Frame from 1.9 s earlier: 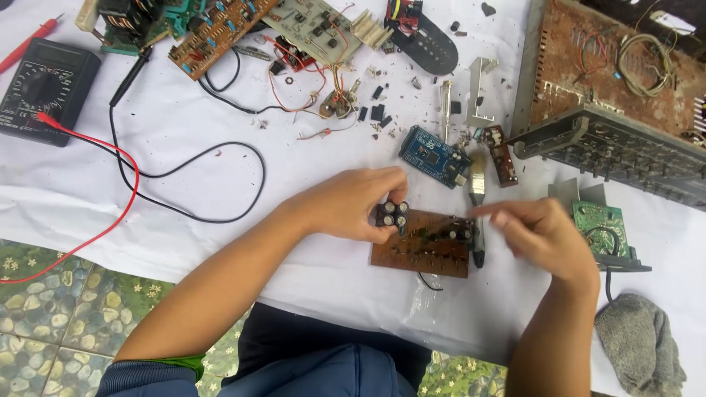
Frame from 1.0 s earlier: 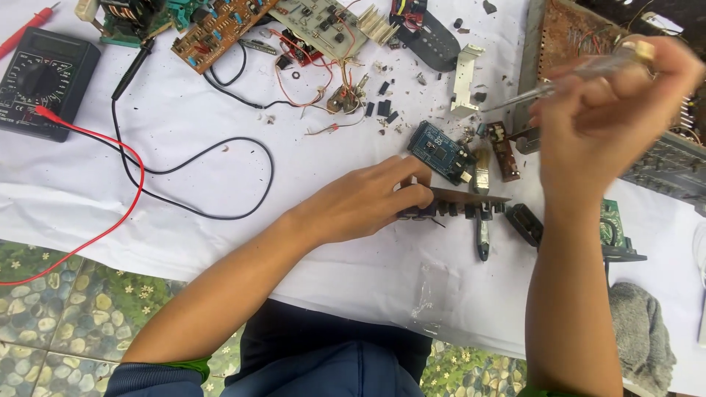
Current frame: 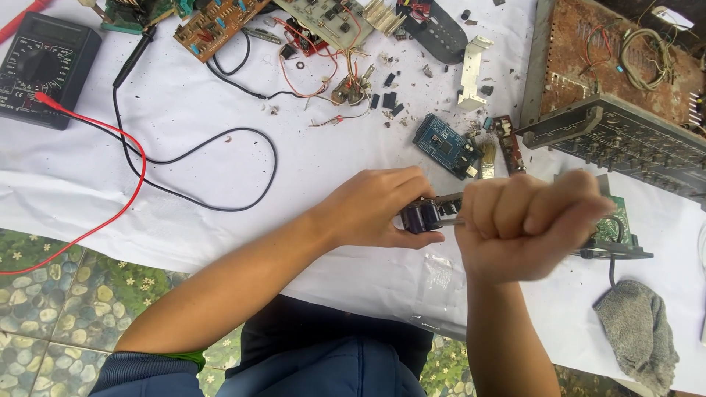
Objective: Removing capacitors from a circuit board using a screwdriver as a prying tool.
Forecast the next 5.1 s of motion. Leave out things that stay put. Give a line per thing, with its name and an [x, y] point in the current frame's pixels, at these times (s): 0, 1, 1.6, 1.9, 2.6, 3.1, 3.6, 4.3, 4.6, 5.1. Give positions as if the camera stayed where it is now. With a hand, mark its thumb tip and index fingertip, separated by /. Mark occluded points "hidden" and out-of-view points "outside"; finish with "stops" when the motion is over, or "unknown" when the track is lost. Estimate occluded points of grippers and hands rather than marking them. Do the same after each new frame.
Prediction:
brown circuit board with capacitors: [447, 208] [454, 204] [447, 213] [431, 223] [425, 227] [417, 230] [423, 232] [446, 215] [429, 226] [441, 219]
clear screwdriver with gold cap: [458, 222] [479, 236] [435, 217] hidden hidden hidden hidden [450, 214] [432, 221] [397, 234]
left hand: [439, 234]/[422, 202] [437, 231]/[419, 203] [433, 238]/[418, 211] [430, 240]/[414, 214] [426, 244]/[428, 209] [429, 246]/[420, 214] [433, 245]/[419, 217] stops
right hand: [604, 207]/[541, 228] [507, 271]/[593, 303] [595, 210]/[539, 242] [547, 206]/[504, 240] [549, 221]/[495, 252] [512, 189]/[468, 229] [485, 112]/[455, 170] [540, 219]/[559, 242] [538, 193]/[496, 229] [579, 260]/[520, 272]

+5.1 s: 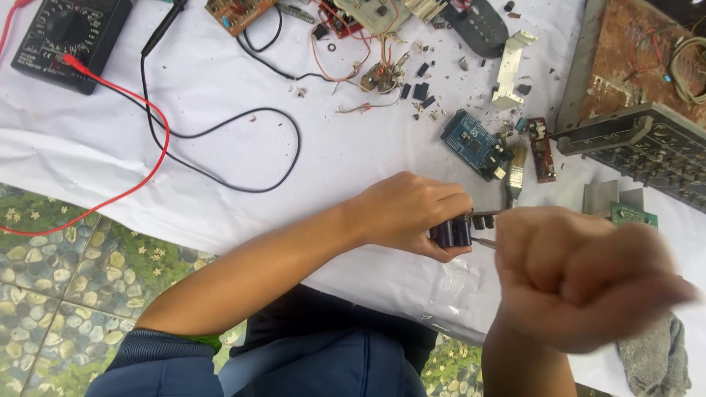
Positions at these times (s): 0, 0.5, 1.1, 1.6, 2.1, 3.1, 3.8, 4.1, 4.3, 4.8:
brown circuit board with capacitors: [474, 223] [450, 237] [475, 224] [474, 226] [450, 233] [455, 230] [456, 233] [480, 223] [462, 231] [478, 227]
right hand: [677, 290]/[579, 290] [566, 219]/[502, 245] [562, 236]/[602, 278] [650, 257]/[570, 267] [550, 203]/[507, 241] [610, 264]/[529, 271] [577, 228]/[524, 248] [586, 239]/[599, 277] [585, 224]/[536, 255] [594, 240]/[565, 242]

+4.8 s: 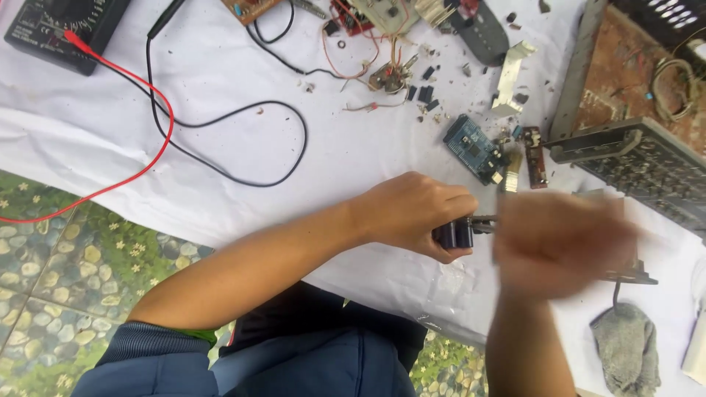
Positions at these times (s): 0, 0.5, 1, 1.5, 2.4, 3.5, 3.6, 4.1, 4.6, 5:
brown circuit board with capacitors: [478, 225] [482, 223] [466, 235] [488, 226] [489, 227] [454, 235] [454, 236] [448, 236] [481, 226] [496, 233]
clear screwdriver with gold cap: [501, 238] [500, 239] [519, 245] [537, 250] [548, 252] hidden hidden hidden [560, 258] [559, 231]
left hand: [461, 246]/[450, 218] [463, 245]/[449, 216] [460, 252]/[453, 221] [463, 248]/[448, 219] [463, 247]/[449, 220] [456, 251]/[458, 218] [455, 251]/[457, 220] [451, 253]/[452, 219] [453, 249]/[442, 220] [463, 261]/[453, 224]
right hand: [596, 234]/[571, 235] [652, 258]/[609, 283] [608, 224]/[551, 253] [591, 281]/[658, 323] outside/[680, 322] [600, 228]/[528, 247] [603, 232]/[531, 252] [586, 261]/[501, 276] [530, 230]/[527, 243] [541, 217]/[537, 214]

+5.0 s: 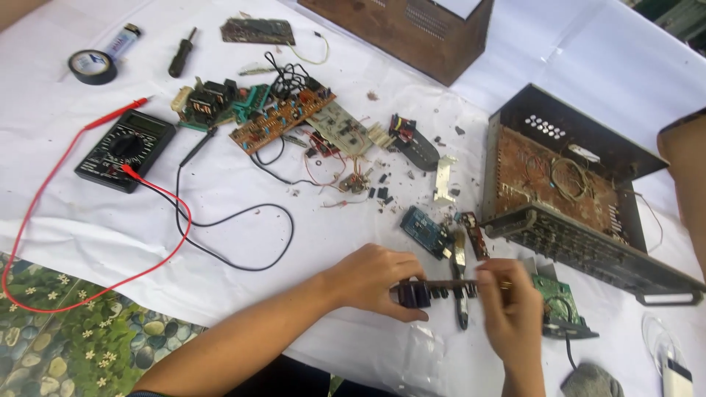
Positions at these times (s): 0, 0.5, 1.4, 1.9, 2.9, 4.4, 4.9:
brown circuit board with capacitors: [446, 289] [440, 278] [436, 281] [437, 277] [428, 274] [418, 283] [421, 283]
clear screwdriver with gold cap: [496, 285] [529, 268] [497, 260] [488, 297] [424, 305] [438, 289] [456, 293]
left hand: [424, 316]/[413, 286] [420, 293]/[423, 266] [412, 282]/[421, 259] [416, 291]/[414, 262] [405, 291]/[410, 258] [405, 285]/[389, 268] [389, 274]/[387, 272]
right hand: [480, 274]/[478, 273] [550, 257]/[552, 248] [509, 264]/[517, 257] [540, 327]/[524, 304] [414, 320]/[426, 319] [437, 292]/[460, 287] [461, 293]/[478, 286]

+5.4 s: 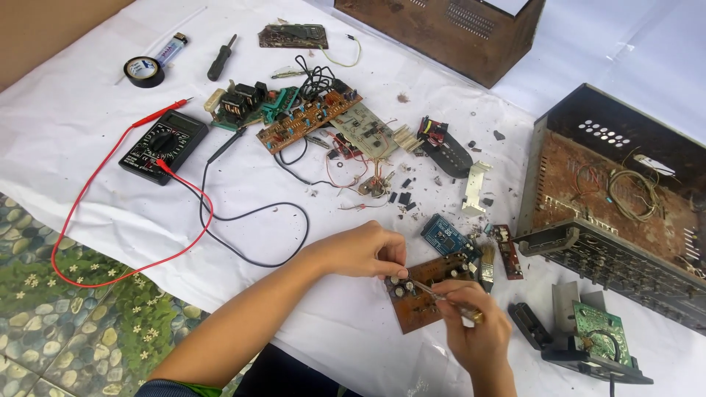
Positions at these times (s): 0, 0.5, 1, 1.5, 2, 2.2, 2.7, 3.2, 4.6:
clear screwdriver with gold cap: [448, 301] [449, 293] [473, 292] [449, 299] [431, 297] [449, 305] [412, 285] [440, 296] [435, 298]
left hand: [401, 276]/[394, 274] [399, 280]/[395, 275] [398, 289]/[400, 273] [391, 287]/[403, 271] [392, 288]/[405, 272] [392, 288]/[403, 272] [392, 289]/[403, 273] stops
right hand: [438, 300]/[456, 295] [442, 290]/[451, 284] [476, 289]/[488, 282] [437, 300]/[441, 291] [410, 292]/[423, 285] [431, 302]/[445, 305] [394, 282]/[403, 273] [419, 288]/[435, 284] [413, 296]/[425, 288]

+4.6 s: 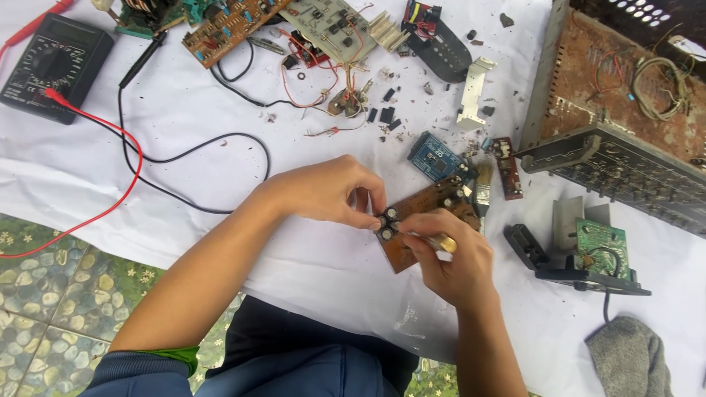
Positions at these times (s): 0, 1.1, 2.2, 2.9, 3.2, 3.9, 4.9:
brown circuit board with capacitors: [426, 218] [429, 217] [423, 210] [423, 213] [422, 212] [421, 212] [425, 201]
clear screwdriver with gold cap: [426, 237] [427, 240] [426, 253] [450, 241] [442, 256] [439, 279] [431, 220]
left hand: [373, 228]/[374, 217] [376, 233]/[377, 220] [373, 236]/[368, 228] [373, 241]/[368, 231] [372, 240]/[367, 230] [374, 238]/[370, 231] [367, 224]/[369, 214]
right hand: [400, 237]/[414, 226] [406, 236]/[418, 233] [407, 252]/[428, 242] [451, 238]/[465, 225] [436, 251]/[450, 240] [428, 287]/[432, 286] [426, 216]/[434, 212]

